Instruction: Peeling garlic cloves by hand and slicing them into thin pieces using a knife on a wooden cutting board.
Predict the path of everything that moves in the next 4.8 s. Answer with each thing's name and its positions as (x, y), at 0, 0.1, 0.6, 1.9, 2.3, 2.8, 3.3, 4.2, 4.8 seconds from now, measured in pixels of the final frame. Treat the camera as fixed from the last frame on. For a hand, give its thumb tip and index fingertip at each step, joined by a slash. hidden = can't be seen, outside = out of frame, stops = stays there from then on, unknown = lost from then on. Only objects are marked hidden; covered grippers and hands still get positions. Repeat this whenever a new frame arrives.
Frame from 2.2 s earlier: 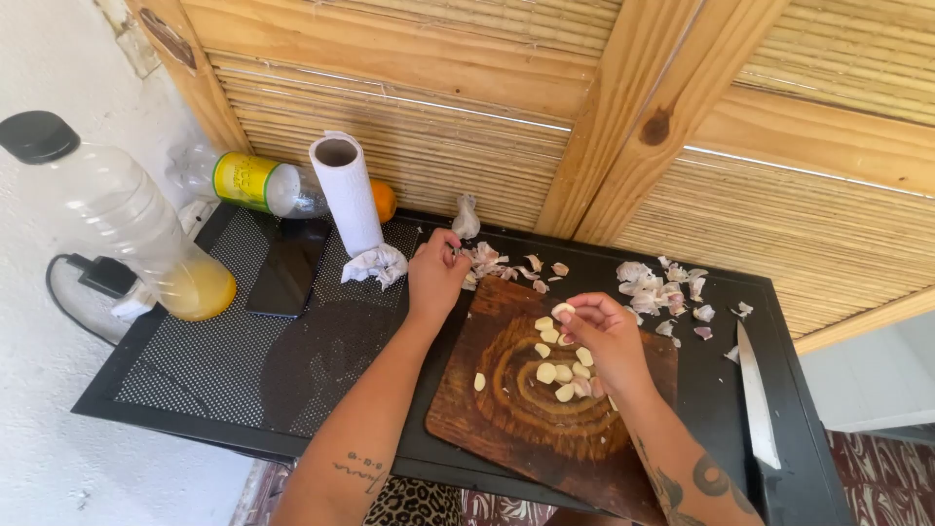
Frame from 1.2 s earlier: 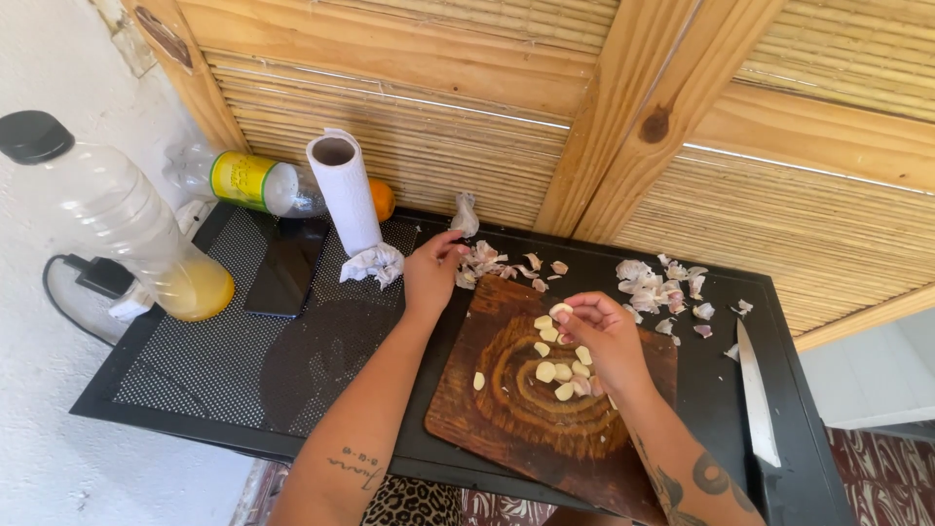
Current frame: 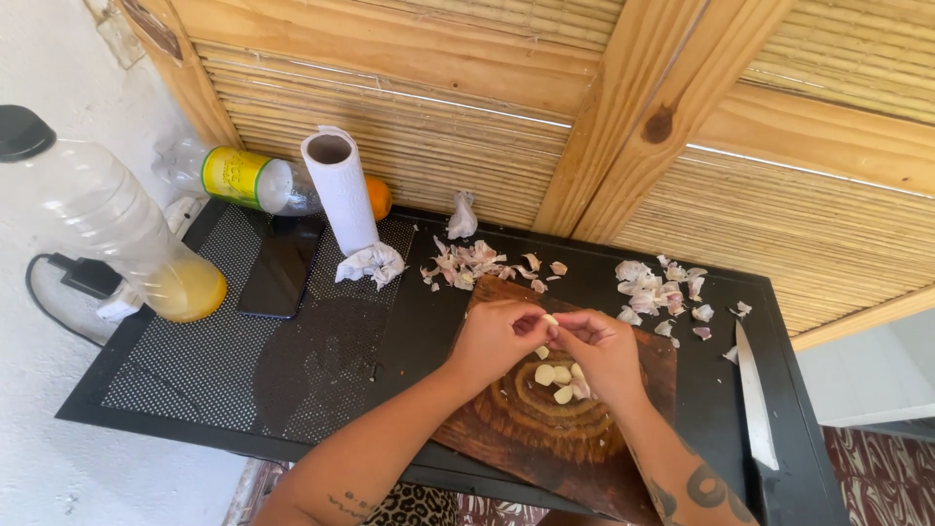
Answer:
pale garlic clove piece: (549, 320) (548, 320) (550, 320) (593, 332) (593, 332) (593, 332) (593, 332) hidden hidden
pink-skinned garlic clove piece: (596, 389) (596, 389) (596, 389) (596, 389) (598, 385) (614, 313) (617, 300) (590, 314) (601, 317)
left hand: (545, 323)/(543, 320) (548, 323)/(546, 319) (536, 314)/(541, 314) (471, 264)/(452, 273) (460, 259)/(462, 254) (462, 261)/(455, 268) (459, 255)/(464, 244) (503, 281)/(506, 276) (459, 272)/(463, 253)
right hand: (548, 333)/(553, 316) (548, 332)/(553, 316) (551, 328)/(552, 306) (602, 353)/(600, 343) (603, 399)/(601, 388) (607, 325)/(609, 312) (608, 306)/(599, 294) (578, 327)/(579, 282) (586, 328)/(585, 290)

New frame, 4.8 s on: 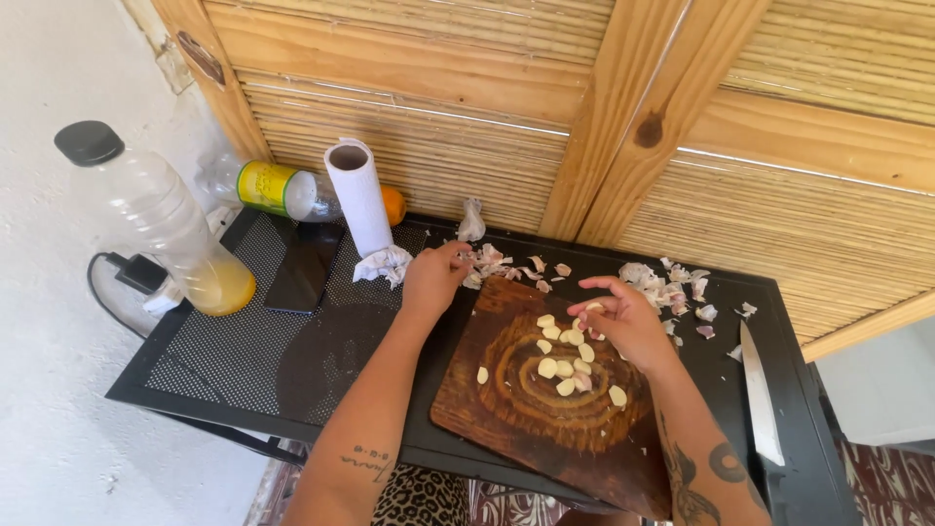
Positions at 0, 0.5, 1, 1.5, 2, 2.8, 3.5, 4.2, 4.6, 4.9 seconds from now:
pink-skinned garlic clove piece: (595, 307) (589, 310) (588, 316) (559, 314) (554, 318) (559, 310) (576, 301) (566, 302) (555, 318) (555, 315)
left hand: (465, 271)/(469, 254) (471, 301)/(456, 294) (515, 287)/(519, 272) (549, 327)/(552, 311) (545, 318)/(546, 316) (549, 321)/(547, 322) (463, 260)/(471, 255) (461, 252)/(466, 240) (553, 325)/(556, 308) (553, 317)/(554, 306)
right hand: (582, 320)/(582, 285) (578, 321)/(576, 287) (570, 326)/(579, 304) (556, 330)/(563, 301) (554, 332)/(568, 296) (558, 324)/(561, 300) (575, 311)/(576, 293) (565, 315)/(572, 290) (565, 311)/(562, 305) (564, 312)/(564, 308)

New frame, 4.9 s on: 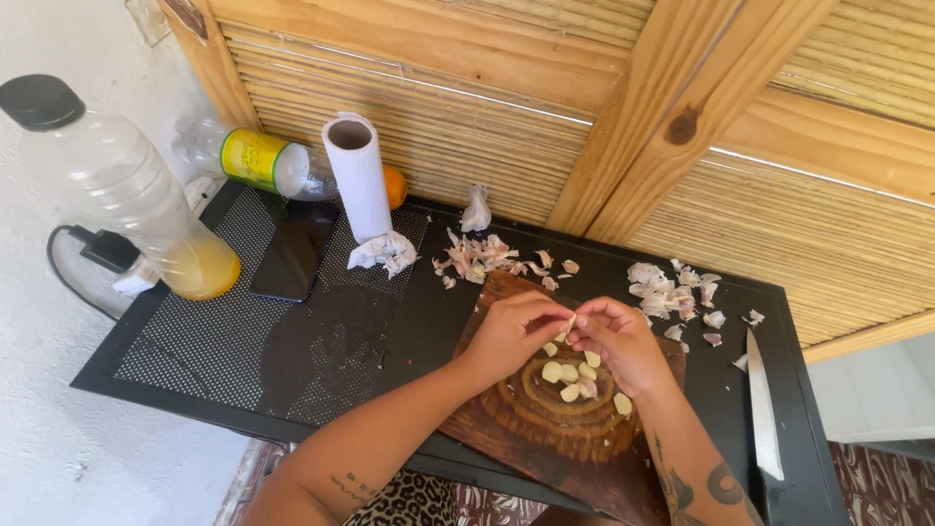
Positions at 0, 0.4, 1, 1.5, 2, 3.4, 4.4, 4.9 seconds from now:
left hand: (570, 328)/(571, 316) (563, 323)/(570, 311) (569, 332)/(566, 317) (564, 328)/(569, 318) (557, 322)/(563, 319) (480, 257)/(480, 236) (499, 255)/(495, 232) (572, 342)/(576, 312)
right hand: (577, 319)/(577, 313) (577, 323)/(573, 311) (573, 327)/(569, 316) (577, 326)/(571, 316) (574, 326)/(566, 315) (597, 329)/(594, 317) (691, 314)/(706, 272) unknown

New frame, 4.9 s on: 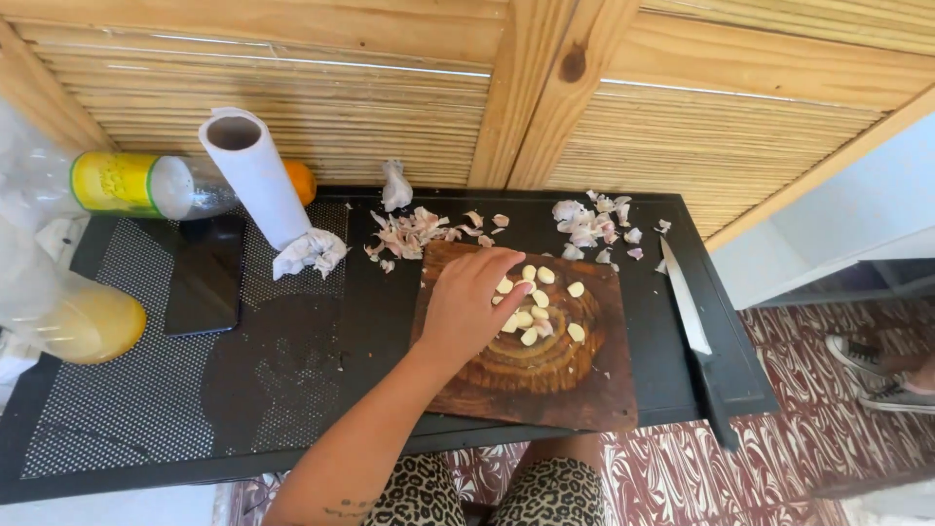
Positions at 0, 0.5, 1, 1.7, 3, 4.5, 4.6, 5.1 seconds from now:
oval garlic clove piece: (576, 332) (576, 332) (580, 335) (580, 373) (530, 275) (532, 354) stops
left hand: (527, 287)/(524, 258) (510, 280)/(513, 255) (495, 263)/(492, 246) (514, 279)/(510, 260) (527, 273)/(530, 270) (418, 218)/(410, 229) (417, 215)/(416, 195) (485, 251)/(481, 252)

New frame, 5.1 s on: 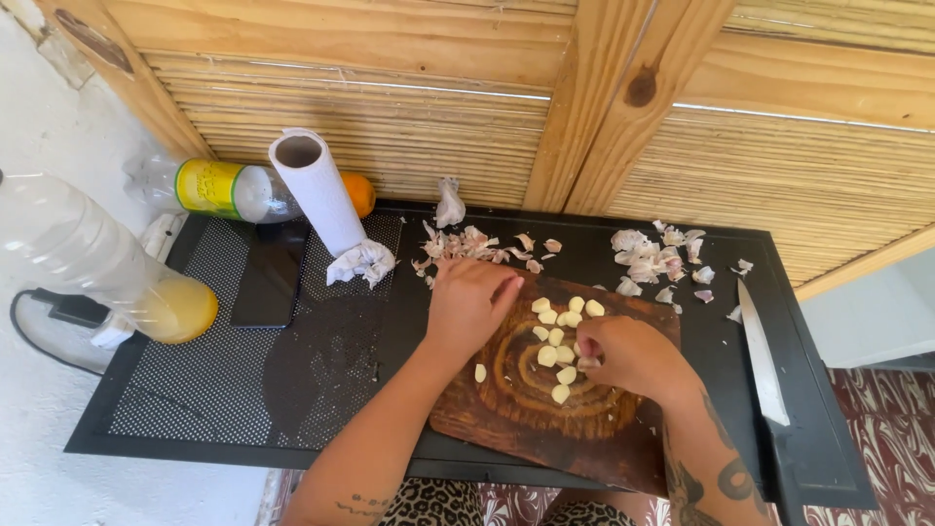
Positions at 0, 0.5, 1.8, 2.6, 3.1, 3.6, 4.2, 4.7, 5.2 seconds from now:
pink-skinned garlic clove: (586, 361) (573, 321) (555, 314) (535, 291) (546, 300) (568, 306) (563, 309) (566, 297) (562, 313)
pink-edged garlic clove piece: hidden hidden hidden (551, 342) (536, 393) stops
left hand: (518, 281)/(514, 282) (558, 323)/(556, 309) (559, 330)/(557, 299) (545, 308)/(542, 283) (544, 312)/(539, 295) (550, 313)/(552, 313) (443, 247)/(450, 244) (534, 296)/(533, 280) (554, 326)/(549, 319)
right hand: (594, 374)/(593, 360) (569, 339)/(571, 314) (564, 330)/(566, 310) (554, 352)/(553, 329) (549, 340)/(561, 306) (559, 327)/(562, 293) (559, 326)/(558, 304) (565, 317)/(569, 290) (560, 333)/(559, 303)

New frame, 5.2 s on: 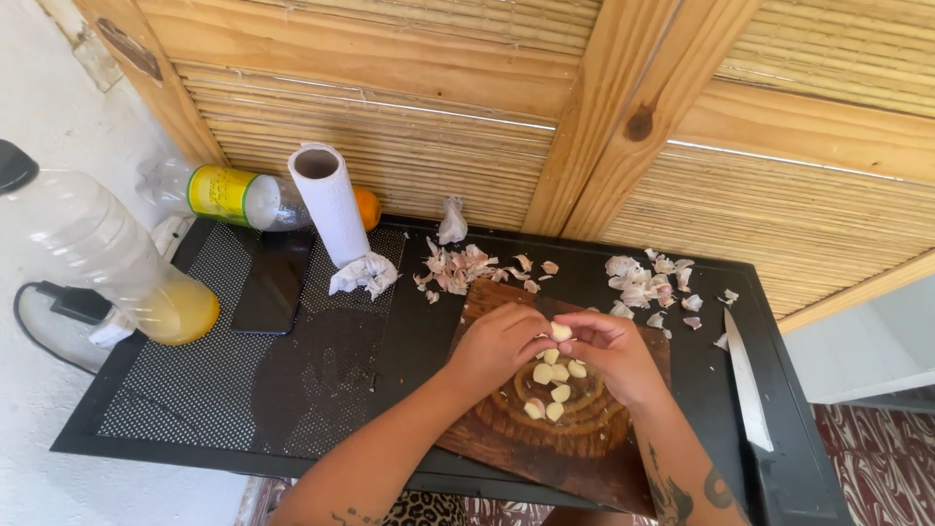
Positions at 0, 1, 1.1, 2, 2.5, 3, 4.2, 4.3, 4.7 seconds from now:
pale garlic clove piece: (560, 373) (560, 373) (560, 373) (560, 373) (560, 373) (560, 373) (567, 332) stops
left hand: (555, 342)/(550, 336) (555, 348)/(544, 346) (558, 356)/(545, 341) (548, 339)/(538, 344) (552, 340)/(544, 344) (485, 280)/(482, 279) (538, 320)/(536, 307) (556, 344)/(550, 314) (555, 349)/(556, 338)
right hand: (559, 351)/(559, 321) (563, 339)/(565, 315) (563, 338)/(563, 316) (563, 333)/(560, 318) (559, 331)/(554, 316) (572, 325)/(570, 309) (566, 344)/(567, 325) (568, 341)/(569, 323) (576, 325)/(576, 313)

